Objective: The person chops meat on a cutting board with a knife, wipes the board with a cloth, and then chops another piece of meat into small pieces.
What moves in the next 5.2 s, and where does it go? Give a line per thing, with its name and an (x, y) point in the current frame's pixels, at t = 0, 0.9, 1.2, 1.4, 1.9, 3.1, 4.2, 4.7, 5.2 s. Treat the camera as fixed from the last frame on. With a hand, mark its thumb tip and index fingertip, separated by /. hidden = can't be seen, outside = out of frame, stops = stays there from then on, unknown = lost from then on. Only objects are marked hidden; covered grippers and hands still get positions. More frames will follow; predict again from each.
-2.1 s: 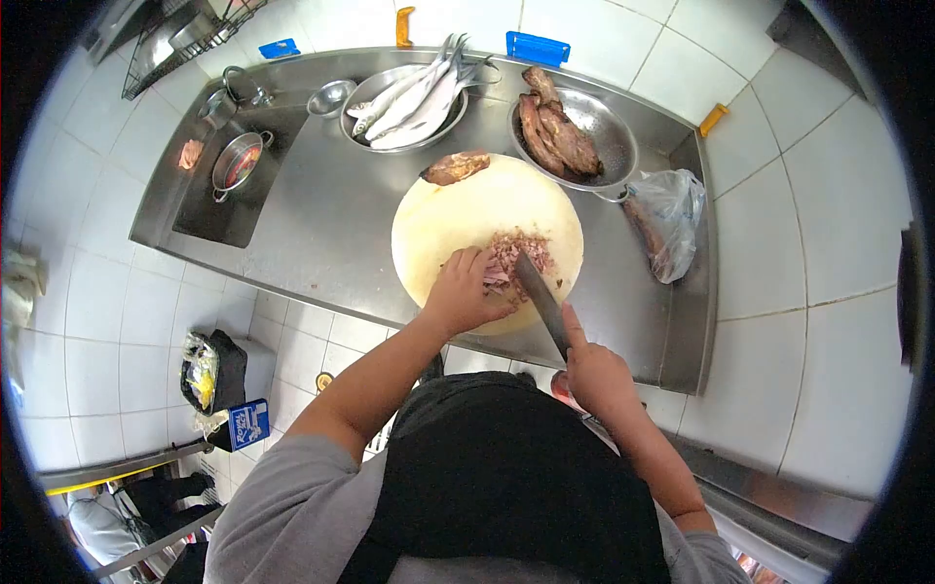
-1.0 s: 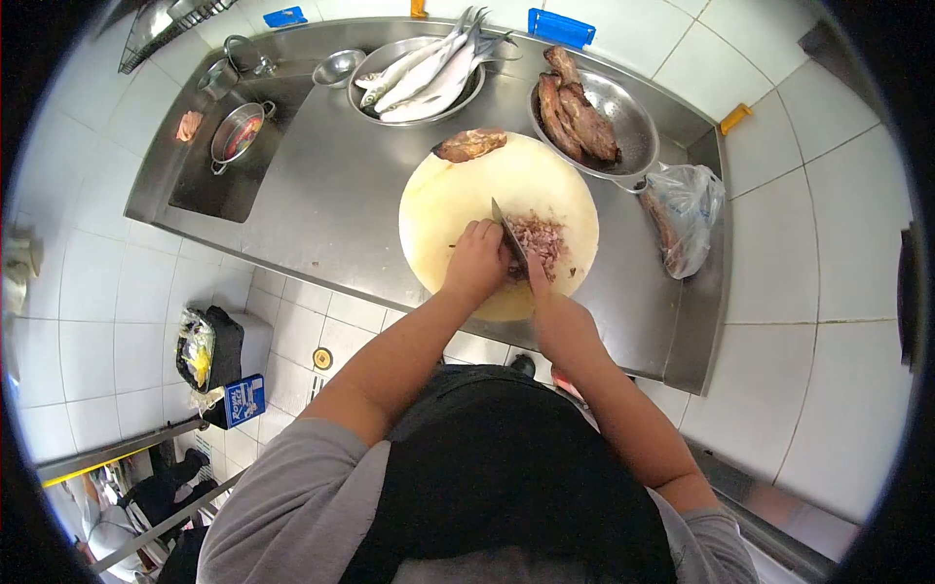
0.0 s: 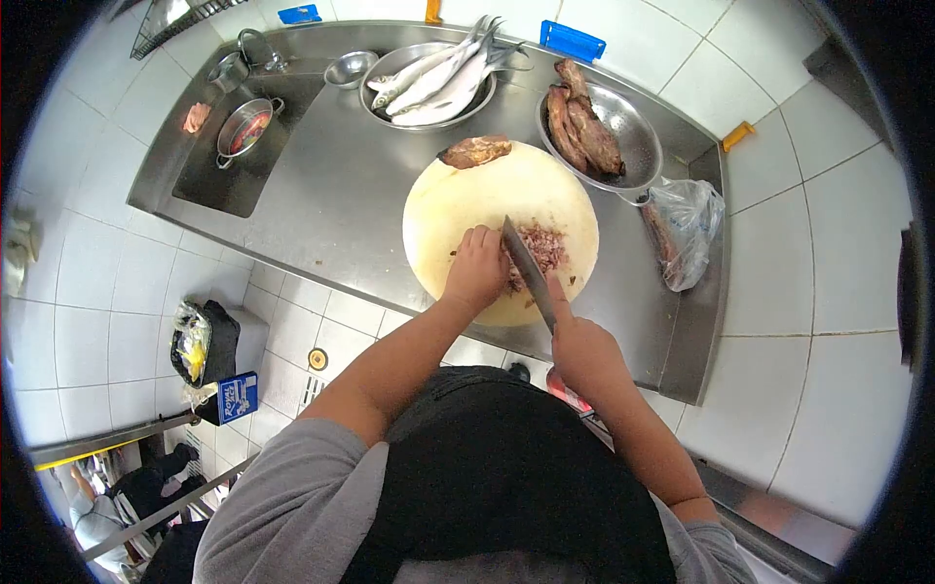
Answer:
steel cleaver: (530, 270) (518, 245) (523, 246) (530, 245) (538, 260) (522, 272) (523, 258) (504, 254) (501, 260)
chopped cured meat: (536, 251) (528, 261) (512, 261) (517, 266) (521, 264) (532, 252) stops
left hand: (499, 254)/(496, 242) (512, 296)/(499, 239) (506, 272)/(493, 244) (503, 253)/(500, 236) (505, 288)/(505, 241) (498, 261)/(494, 252) (489, 258)/(485, 244) stops
right hand: (562, 334)/(558, 276) (541, 296)/(547, 248) (547, 301)/(553, 250) (553, 302)/(560, 251) (560, 315)/(567, 263) (554, 336)/(549, 277) (554, 325)/(551, 266) (534, 326)/(530, 268) (536, 328)/(529, 269)

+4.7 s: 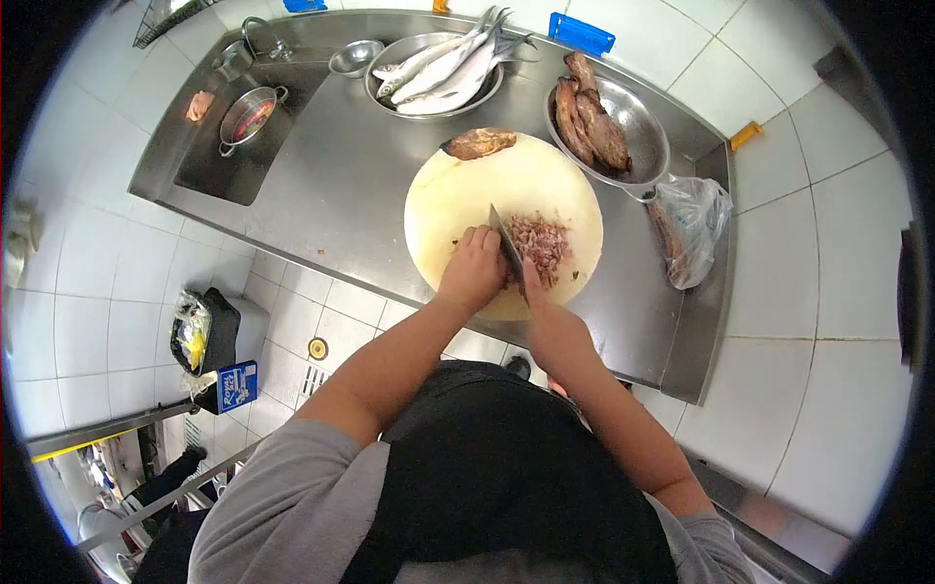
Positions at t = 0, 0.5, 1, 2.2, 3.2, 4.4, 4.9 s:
steel cleaver: (508, 247) (505, 253) (518, 262) (524, 270) (507, 261) (501, 259) (507, 269)
left hand: (496, 255)/(495, 244) (490, 254)/(488, 242) (489, 254)/(487, 240) (487, 253)/(483, 234) (480, 254)/(478, 244) (492, 277)/(483, 247) (495, 290)/(483, 253)
right hand: (537, 320)/(534, 262) (540, 323)/(534, 263) (547, 317)/(548, 264) (551, 336)/(556, 278) (543, 330)/(541, 268) (530, 313)/(533, 263) (536, 324)/(540, 270)

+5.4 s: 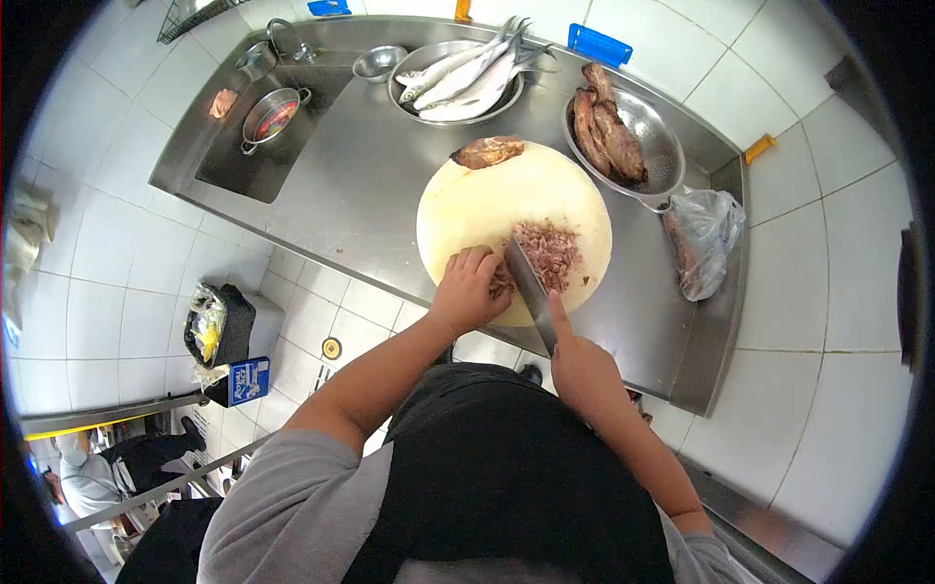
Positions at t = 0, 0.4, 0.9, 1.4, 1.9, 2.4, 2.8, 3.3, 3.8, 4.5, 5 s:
steel cleaver: (530, 291) (525, 279) (517, 273) (507, 269) (507, 269) (512, 268) (497, 261) (505, 279) (513, 284) (505, 267) (525, 272)
left hand: (503, 292)/(497, 260) (501, 290)/(495, 257) (489, 260)/(481, 246) (489, 262)/(485, 250) (491, 268)/(486, 257) (481, 266)/(479, 255) (481, 267)/(480, 256) (482, 266)/(478, 256) (482, 268)/(477, 259) (493, 283)/(474, 254) (498, 283)/(492, 255)
right hand: (562, 354)/(562, 293) (550, 342)/(555, 283) (541, 338)/(547, 284) (541, 340)/(539, 281) (545, 341)/(537, 284) (553, 336)/(542, 277) (528, 324)/(524, 270) (544, 345)/(537, 288) (548, 349)/(545, 290) (531, 317)/(537, 269) (550, 324)/(558, 273)

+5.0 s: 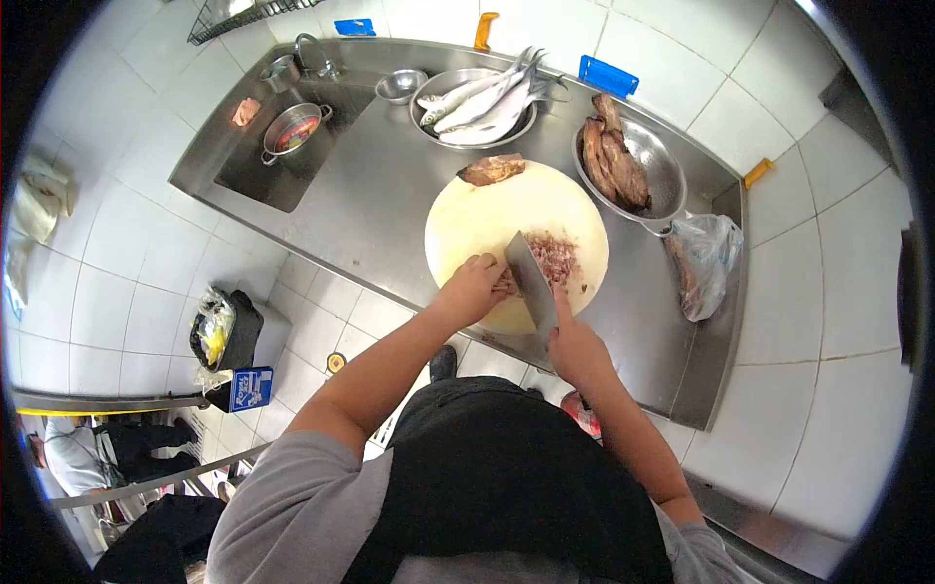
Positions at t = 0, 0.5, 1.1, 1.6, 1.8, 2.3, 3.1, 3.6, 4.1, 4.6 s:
steel cleaver: (532, 285) (531, 286) (524, 273) (530, 288) (529, 285) (534, 291) (524, 297) (523, 292) (507, 287) (506, 280)
right hand: (554, 334)/(562, 286) (555, 332)/(562, 285) (554, 339)/(556, 281) (556, 347)/(558, 294) (556, 347)/(559, 294) (556, 350)/(564, 298) (551, 362)/(556, 303) (547, 356)/(555, 303) (536, 350)/(535, 297) (537, 333)/(534, 284)

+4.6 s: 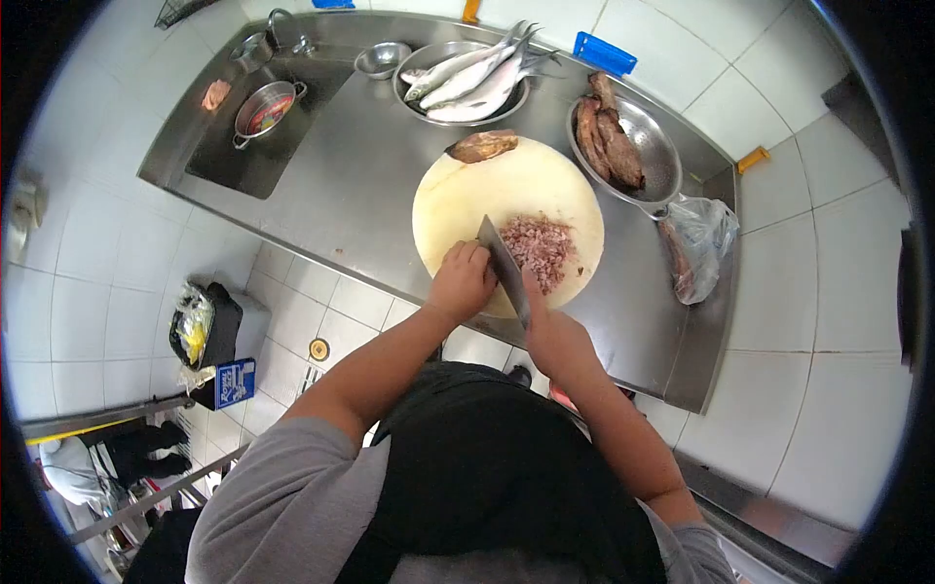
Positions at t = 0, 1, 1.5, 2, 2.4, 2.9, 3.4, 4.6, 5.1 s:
steel cleaver: (504, 267) (504, 276) (501, 282) (520, 276) (513, 277) (499, 264) (507, 272) (492, 283) (492, 294)
left hand: (489, 269)/(484, 258) (477, 283)/(475, 267) (477, 290)/(474, 265) (493, 275)/(491, 265) (491, 272)/(489, 264) (487, 273)/(486, 260) (482, 274)/(480, 264) (454, 284)/(453, 276) (429, 298)/(426, 292)
right hand: (537, 323)/(533, 270) (540, 333)/(534, 280) (540, 335)/(530, 288) (551, 333)/(551, 280) (549, 334)/(543, 284) (537, 328)/(528, 277) (548, 326)/(537, 274) (538, 336)/(525, 285) (536, 340)/(524, 294)

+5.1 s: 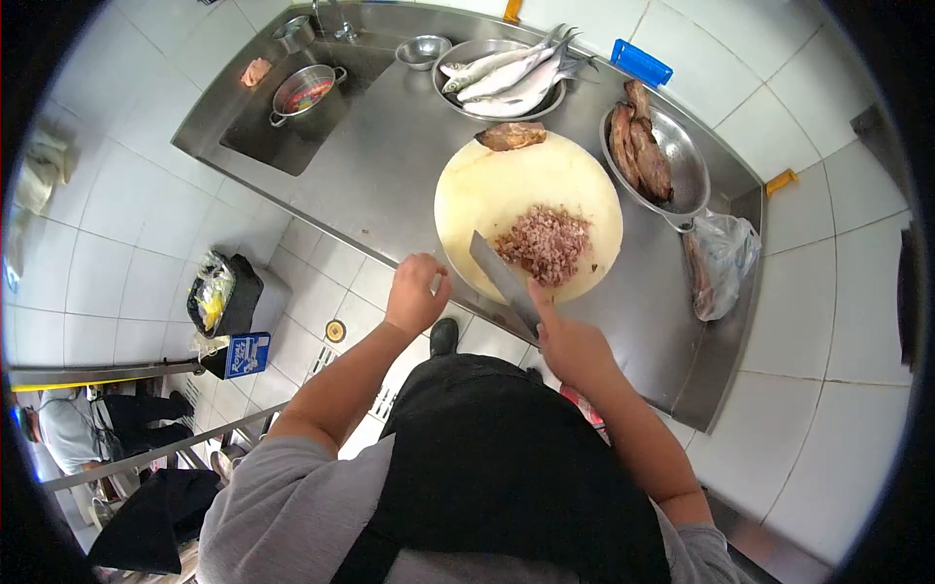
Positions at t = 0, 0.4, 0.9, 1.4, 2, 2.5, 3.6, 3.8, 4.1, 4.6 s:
steel cleaver: (505, 279) (533, 268) (541, 272) (526, 263) (567, 249) (693, 364) (705, 328) (704, 334) (671, 348) (658, 362)
clear plastic bag: (722, 261) (722, 261) (722, 261) (722, 261) (722, 261) (722, 261) (654, 282) (670, 268) (652, 264) (664, 269)
dark strip of cured meat: (698, 273) (698, 273) (698, 273) (698, 273) (698, 273) (698, 273) (658, 297) (662, 298) (647, 296) (643, 301)
left hand: (444, 279)/(442, 273) (483, 338)/(502, 320) (484, 310)/(497, 296) (479, 275)/(478, 264) (464, 245)/(467, 236) (684, 283)/(697, 264) (604, 319)/(604, 314) (653, 327)/(657, 320) (614, 252)/(614, 248) (643, 300)/(648, 298)
right hand: (545, 330)/(537, 282) (567, 319)/(565, 271) (569, 321)/(571, 275) (558, 332)/(560, 278) (606, 314)/(602, 276) (671, 406)/(669, 405) (692, 382)/(687, 386) (688, 382)/(682, 389) (659, 380)/(656, 386) (648, 394)/(648, 397)

